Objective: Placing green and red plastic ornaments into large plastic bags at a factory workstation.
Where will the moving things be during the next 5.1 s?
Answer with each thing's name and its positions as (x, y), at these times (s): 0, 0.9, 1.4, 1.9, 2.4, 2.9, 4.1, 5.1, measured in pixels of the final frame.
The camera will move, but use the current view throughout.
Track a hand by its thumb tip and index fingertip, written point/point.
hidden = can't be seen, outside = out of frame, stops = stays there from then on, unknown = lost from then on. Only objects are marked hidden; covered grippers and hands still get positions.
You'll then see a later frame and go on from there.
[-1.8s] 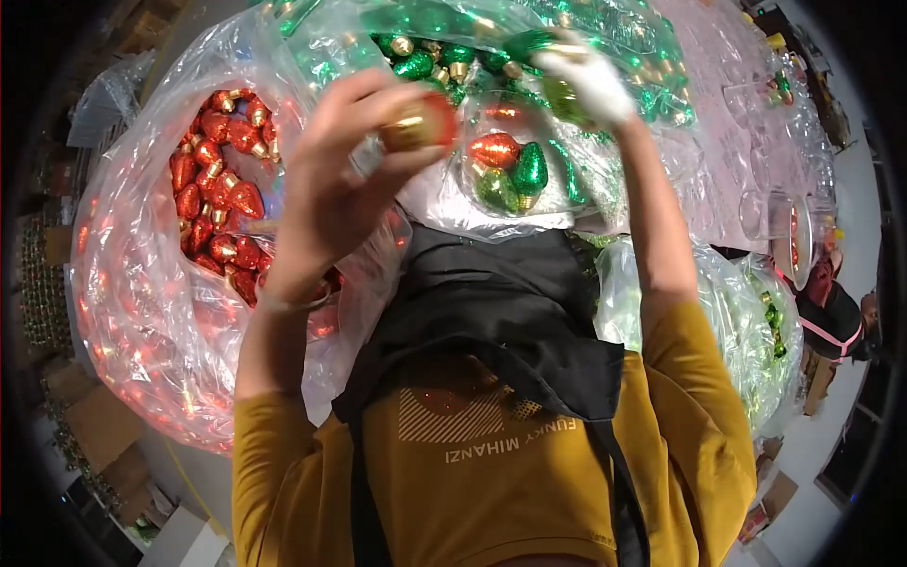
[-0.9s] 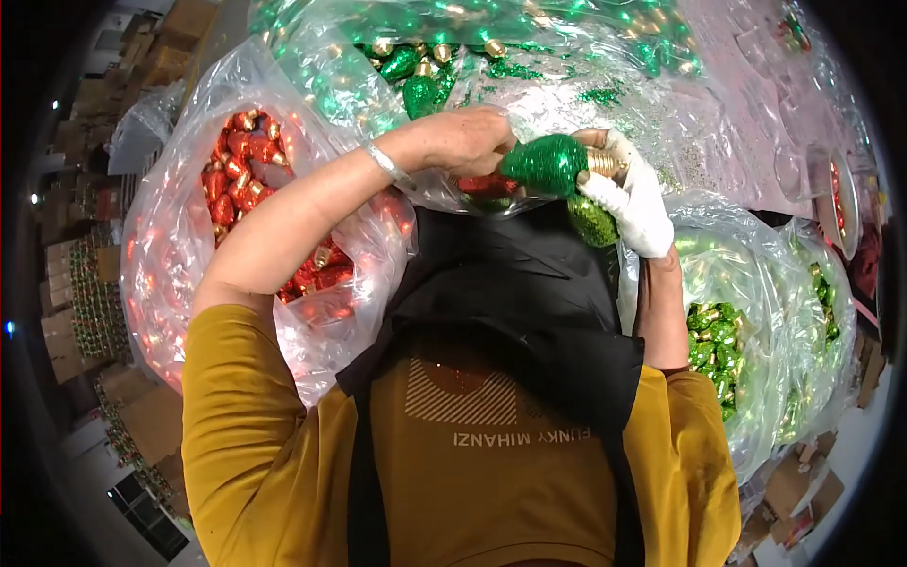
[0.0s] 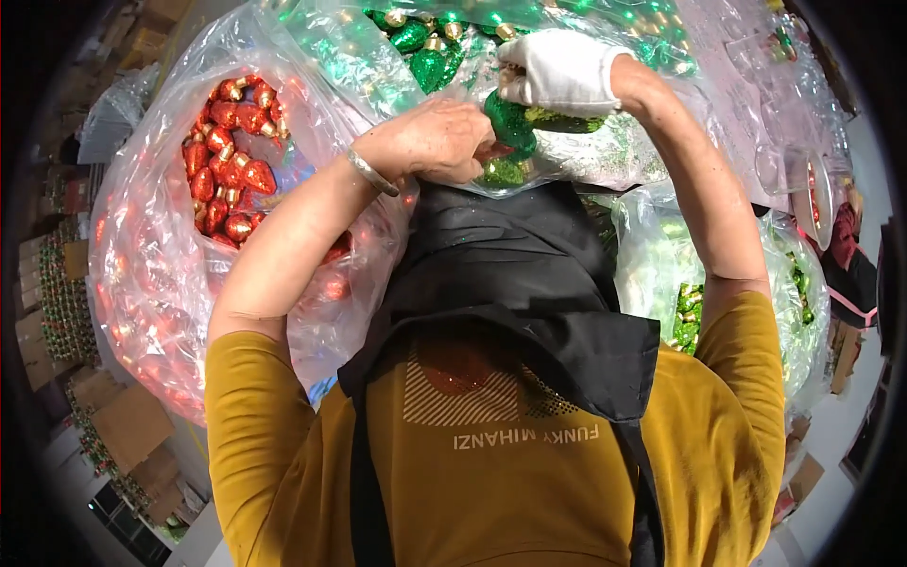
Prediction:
clear plastic tub: (499, 153) (493, 151) (492, 167) (494, 162) (506, 164) (485, 175) (491, 144) (497, 151)
red glitter bulb ornament: (484, 125) (474, 140) hidden hidden hidden hidden (514, 171) (514, 171)
dark green glitter bulb ornament: (509, 122) (492, 138) (485, 147) (485, 160) (472, 153) (458, 146) (465, 129) hidden
lime green glitter bulb ornament: (564, 120) (566, 158) (563, 181) (569, 171) (559, 169) (563, 187) (498, 121) (474, 128)
left hand: (474, 156)/(474, 147) (464, 200)/(479, 191) (472, 215)/(485, 197) (465, 210)/(465, 204) (483, 198)/(483, 185) (486, 199)/(490, 188) (471, 201)/(485, 185) (472, 194)/(479, 188)
right hand: (513, 90)/(519, 78) (517, 150)/(500, 147) (516, 148)/(500, 137) (517, 157)/(500, 147) (500, 165)/(495, 158) (512, 177)/(523, 173) (503, 136)/(485, 105) (502, 134)/(503, 105)

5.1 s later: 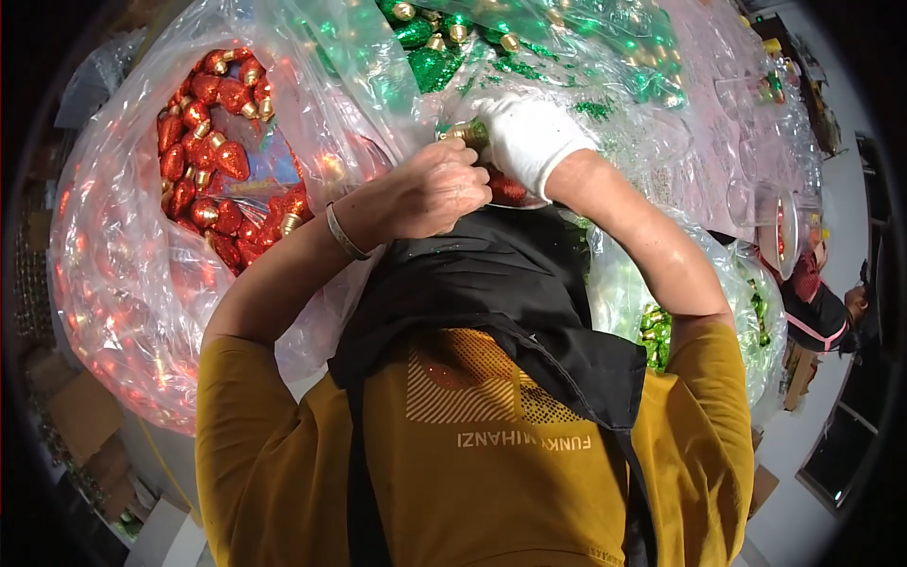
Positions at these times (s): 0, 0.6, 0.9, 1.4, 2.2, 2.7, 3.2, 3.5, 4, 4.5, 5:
clear plastic tub: (499, 163) (493, 154) (505, 164) (496, 164) (486, 159) (488, 159) (490, 170) (494, 159) (487, 156) (498, 140) (495, 125)
red glitter bulb ornament: (506, 187) (506, 187) (506, 187) (506, 187) (495, 155) (479, 180) (477, 191) (498, 176) (498, 166) (496, 155) (496, 143)
dark green glitter bulb ornament: hidden hidden (475, 135) (474, 140) (463, 130) (468, 127) (482, 121) (483, 113) (489, 116) (493, 119) (477, 110)
lime green glitter bulb ornament: (471, 135) (471, 127) (481, 133) (498, 143) hidden hidden hidden hidden hidden (521, 132) (525, 122)
left hand: (460, 202)/(469, 196) (474, 203)/(474, 190) (482, 209)/(477, 198) (480, 203)/(477, 192) (460, 180)/(459, 178) (457, 183)/(454, 183) (450, 176)/(454, 169) (456, 171)/(481, 146) (478, 160)/(530, 119) (481, 137)/(531, 111) (258, 208)/(250, 185)
right hand: (498, 145)/(504, 116) (512, 143)/(511, 138) (506, 144)/(506, 139) (514, 142)/(510, 135) (495, 164)/(498, 148) (499, 181)/(501, 169) (490, 189)/(496, 170) (503, 152)/(503, 135) (685, 307)/(686, 311) (629, 327)/(631, 334) (632, 319)/(627, 326)

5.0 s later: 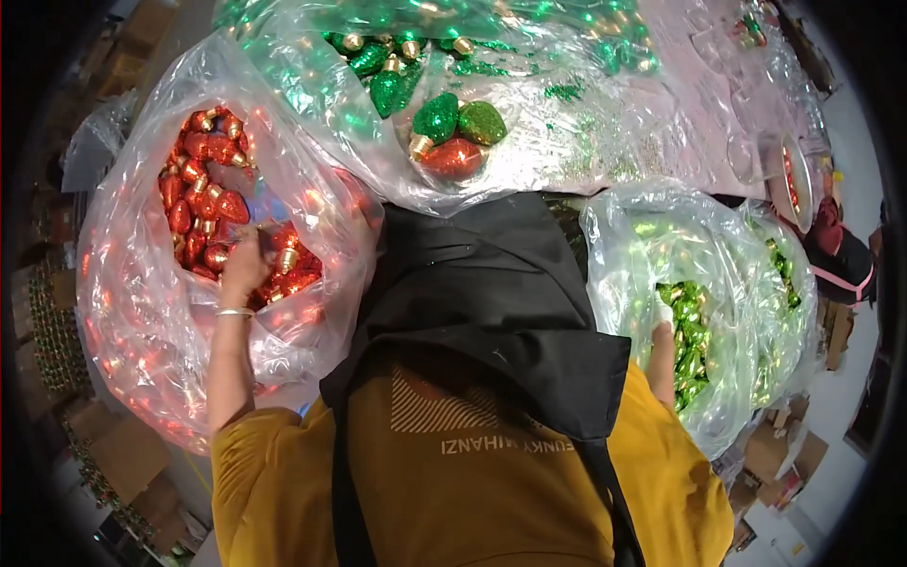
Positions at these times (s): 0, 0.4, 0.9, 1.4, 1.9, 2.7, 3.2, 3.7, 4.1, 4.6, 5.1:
clear plastic tub: (453, 142) (453, 142) (453, 142) (453, 142) (453, 142) (453, 142) (453, 142) (453, 142) (453, 142) (453, 142) (444, 125)
red glitter bulb ornament: (231, 207) (231, 207) (228, 203) (292, 124) (454, 101) (426, 98) (445, 89) (435, 95) (434, 100) (433, 105) (432, 110)
dark green glitter bulb ornament: hidden hidden hidden (500, 26) (512, 72) (489, 116) (512, 98) (493, 120) (481, 79) (486, 80) (475, 76)
lime green glitter bulb ornament: hidden (672, 286) (538, 119) (536, 90) (555, 148) hidden hidden hidden hidden (504, 82) (482, 123)
left hand: (264, 252)/(253, 232) (252, 254)/(236, 229) (242, 199)/(219, 188) (314, 149)/(284, 98) (444, 109)/(464, 79) (441, 98)/(452, 70) (440, 93)/(439, 73) (447, 109)/(444, 79) (456, 98)/(456, 62) (454, 88)/(462, 70) (447, 92)/(464, 73)
right hand: (651, 298)/(648, 306) (678, 293)/(673, 298) (517, 89)/(525, 89) (501, 57)/(512, 63) (519, 114)/(511, 108) (477, 69)/(484, 59) (491, 50)/(494, 45) (523, 73)/(529, 69) (509, 97)/(532, 97) (452, 43)/(457, 33) (483, 91)/(488, 76)

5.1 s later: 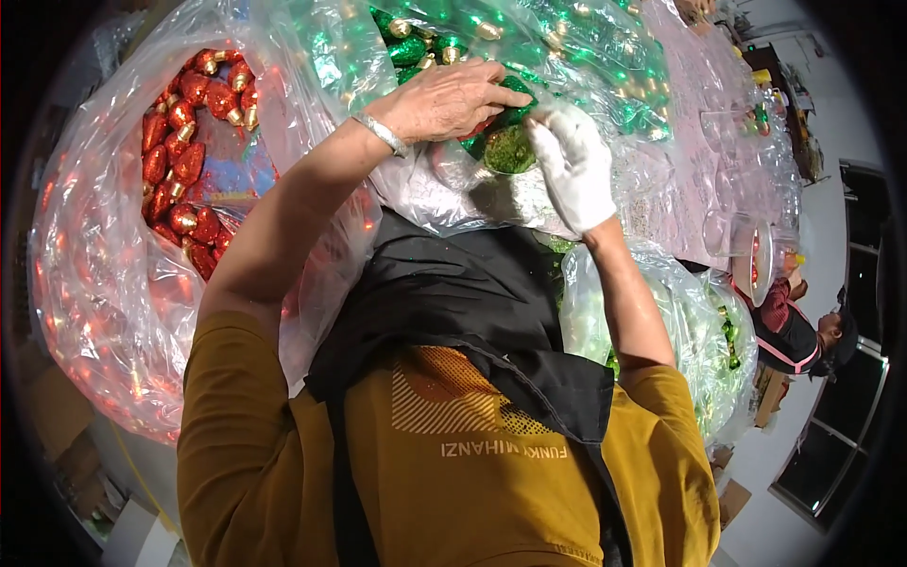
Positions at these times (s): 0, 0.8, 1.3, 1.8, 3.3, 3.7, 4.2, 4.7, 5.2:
clear plastic tub: (485, 145) (608, 178) (710, 124) (689, 35) stops
clear plastic tub: hidden (775, 207) (775, 207) (727, 123) (488, 147) stops
red glitter bulb ornament: (479, 126) (628, 146) (731, 104) (695, 22) (695, 22) (695, 22) hidden hidden hidden
dark green glitter bulb ornament: (513, 99) (619, 164) (727, 126) (701, 26) hidden hidden hidden hidden hidden
lime green glitter bulb ornament: (509, 149) (576, 187) (698, 115) (695, 36) hidden hidden hidden hidden hidden
dark green glitter bulb ornament: hidden hidden hidden hidden hidden hidden (410, 70) (514, 59) (482, 66)
lime green glitter bulb ornament: hidden hidden hidden hidden hidden hidden hidden (661, 282) (549, 68)
left hand: (494, 111)/(514, 97) (565, 169)/(594, 132) (331, 99)/(330, 81) (199, 131)/(194, 126) (189, 183)/(183, 167) (416, 73)/(413, 57) (428, 87)/(410, 47) (574, 91)/(547, 56) (520, 93)/(489, 69)
right hand: (539, 127)/(547, 113) (622, 225)/(629, 210) (714, 128)/(716, 130) (734, 132)/(739, 133) (669, 288)/(670, 283) (595, 328)/(593, 329) (599, 328)/(600, 331) (658, 286)/(673, 304) (564, 91)/(546, 96)

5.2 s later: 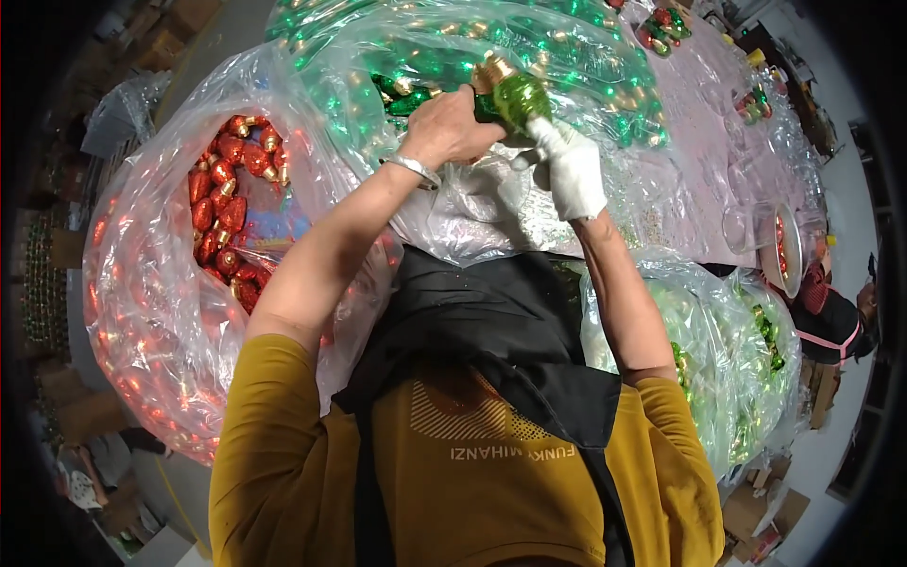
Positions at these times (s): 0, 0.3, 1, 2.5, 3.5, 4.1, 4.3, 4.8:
clear plastic tub: (482, 177) (482, 177) (492, 204) (483, 206) (485, 202) (485, 202) (485, 202) (488, 214)
red glitter bulb ornament: hidden (500, 167) (499, 189) stops
dark green glitter bulb ornament: (486, 108) (484, 152) (476, 194) hidden (464, 193) stops
lime green glitter bulb ornament: (520, 99) (516, 132) (493, 221) (493, 221) (493, 221) (493, 221) (493, 221) (496, 227)
red glitter bulb ornament: hidden hidden hidden hidden hidden (383, 135) (497, 166) (473, 215)
lime green glitter bulb ornament: hidden hidden hidden hidden hidden hidden (687, 294) (525, 155)
left hand: (499, 127)/(473, 112) (470, 164)/(461, 140) (468, 210)/(467, 197) (262, 235)/(258, 231) (247, 308)/(244, 286) (385, 163)/(384, 110) (495, 185)/(504, 147) (471, 212)/(473, 199)
right hand: (527, 117)/(520, 125) (517, 148)/(528, 139) (535, 167)/(546, 160) (474, 208)/(457, 188) (626, 370)/(624, 368) (698, 353)/(698, 351) (690, 282)/(684, 276) (510, 120)/(507, 112)

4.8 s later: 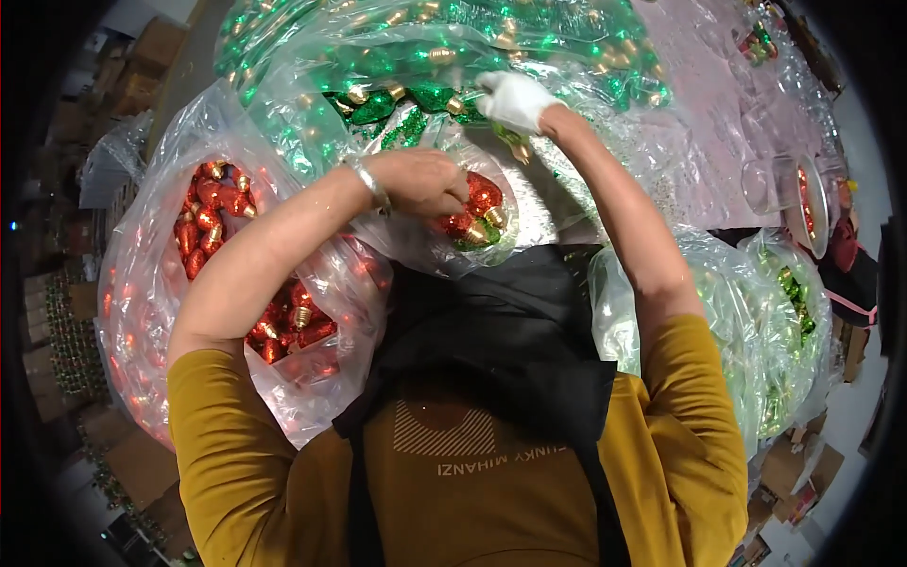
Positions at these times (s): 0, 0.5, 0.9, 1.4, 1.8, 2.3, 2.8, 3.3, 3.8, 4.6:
clear plastic tub: (475, 215) (470, 258) (465, 224) (482, 240) (469, 227) (487, 228) (476, 238) (479, 231) (468, 232) (470, 244)
red glitter bulb ornament: (482, 194) (479, 216) (466, 197) (487, 220) hidden hidden hidden hidden hidden hidden
lime green glitter bulb ornament: (482, 234) (477, 255) (465, 245) (486, 256) hidden hidden hidden hidden hidden hidden
red glitter bulb ornament: (456, 223) (459, 260) (456, 230) (456, 254) (454, 240) (468, 244) (465, 249) (461, 247) (463, 243) hidden
dark green glitter bulb ornament: hidden hidden (509, 151) (459, 183) (458, 191) (500, 220) (493, 231) (485, 242) (492, 249) (503, 260)
lime green glitter bulb ornament: (510, 137) (537, 165) (576, 210) (531, 185) (547, 184) (564, 182) (559, 175) (554, 167) (549, 159) hidden
left hand: (453, 222)/(454, 203) (458, 299)/(452, 249) (435, 246)/(431, 231) (433, 253)/(438, 241) (437, 237)/(446, 225) (446, 246)/(450, 233) (442, 236)/(437, 225) (451, 234)/(442, 219) (437, 245)/(446, 224) (459, 291)/(493, 251)
right hand: (485, 103)/(481, 92) (488, 49)/(489, 41) (545, 141)/(505, 107) (448, 186)/(455, 149) (472, 204)/(471, 176) (492, 197)/(509, 185) (487, 234)/(486, 230) (512, 228)/(510, 221) (503, 212)/(504, 207) (414, 207)/(410, 181)

